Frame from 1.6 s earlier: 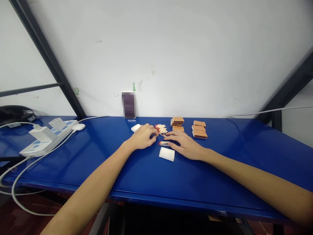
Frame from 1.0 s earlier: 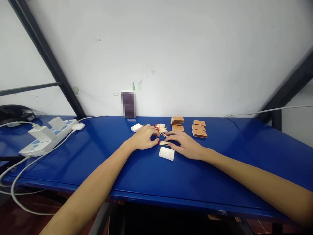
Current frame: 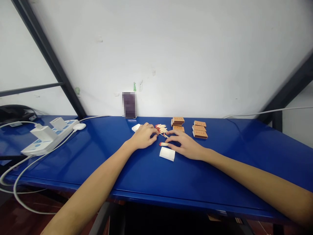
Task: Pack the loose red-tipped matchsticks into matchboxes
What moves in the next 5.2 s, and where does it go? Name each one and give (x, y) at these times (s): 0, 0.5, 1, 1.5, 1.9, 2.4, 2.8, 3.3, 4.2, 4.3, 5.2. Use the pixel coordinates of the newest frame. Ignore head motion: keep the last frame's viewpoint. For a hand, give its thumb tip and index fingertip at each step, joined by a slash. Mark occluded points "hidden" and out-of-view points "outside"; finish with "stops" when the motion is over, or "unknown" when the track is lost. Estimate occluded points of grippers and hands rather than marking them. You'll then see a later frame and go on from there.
left hand: (157, 135)/(159, 136) (156, 136)/(160, 133) (157, 137)/(160, 135) (159, 139)/(162, 137) (161, 139)/(164, 136) (164, 138)/(164, 137) (161, 136)/(163, 136) (159, 136)/(163, 137) (160, 138)/(165, 135) (160, 138)/(166, 136) (157, 138)/(158, 137)
right hand: (167, 145)/(164, 145) (168, 143)/(162, 140) (168, 142)/(163, 139) (169, 143)/(162, 141) (168, 143)/(160, 141) (168, 144)/(160, 141) (170, 143)/(162, 140) (171, 143)/(162, 141) (170, 141)/(164, 136) (170, 141)/(164, 137) (170, 140)/(166, 139)

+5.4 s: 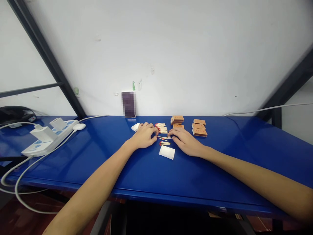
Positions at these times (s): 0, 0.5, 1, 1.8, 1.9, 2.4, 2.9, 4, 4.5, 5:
left hand: (157, 136)/(157, 136) (160, 138)/(159, 138) (161, 138)/(161, 138) (157, 137)/(162, 138) (157, 137)/(163, 138) (158, 136)/(164, 139) (153, 132)/(159, 131) (156, 134)/(158, 132) stops

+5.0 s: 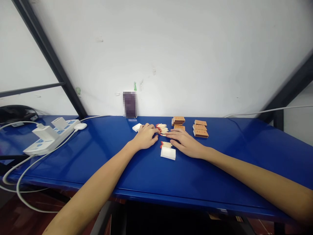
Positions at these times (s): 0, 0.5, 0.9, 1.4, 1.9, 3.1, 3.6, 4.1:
right hand: (170, 141)/(163, 138) (172, 140)/(165, 138) (172, 140)/(164, 137) (172, 140)/(165, 138) (172, 140)/(164, 137) (174, 140)/(172, 140) (173, 139)/(168, 138) (172, 140)/(165, 139)

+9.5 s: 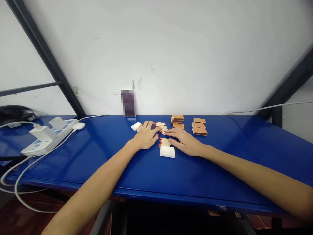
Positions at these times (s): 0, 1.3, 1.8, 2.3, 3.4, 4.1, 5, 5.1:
left hand: (158, 134)/(162, 129) (157, 134)/(160, 132) (158, 135)/(161, 133) (158, 134)/(161, 132) (156, 133)/(160, 129) (154, 132)/(155, 132) (155, 133)/(160, 132) (155, 133)/(160, 132)

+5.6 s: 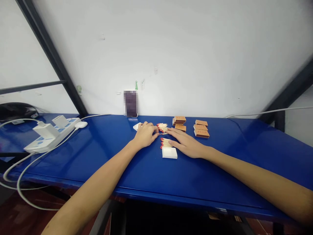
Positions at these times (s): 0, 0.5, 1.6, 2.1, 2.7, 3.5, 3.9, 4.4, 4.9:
left hand: (159, 133)/(157, 134) (159, 133)/(160, 134) (159, 134)/(164, 134) (160, 134)/(162, 134) (159, 134)/(163, 135) (158, 135)/(162, 135) (158, 135)/(163, 136) (158, 135)/(162, 136) (158, 135)/(162, 133)
right hand: (169, 141)/(164, 132) (169, 141)/(164, 133) (170, 140)/(164, 135) (170, 140)/(164, 135) (170, 141)/(164, 135) (170, 141)/(164, 135) (170, 141)/(164, 136) (170, 141)/(164, 137) (169, 141)/(169, 139)

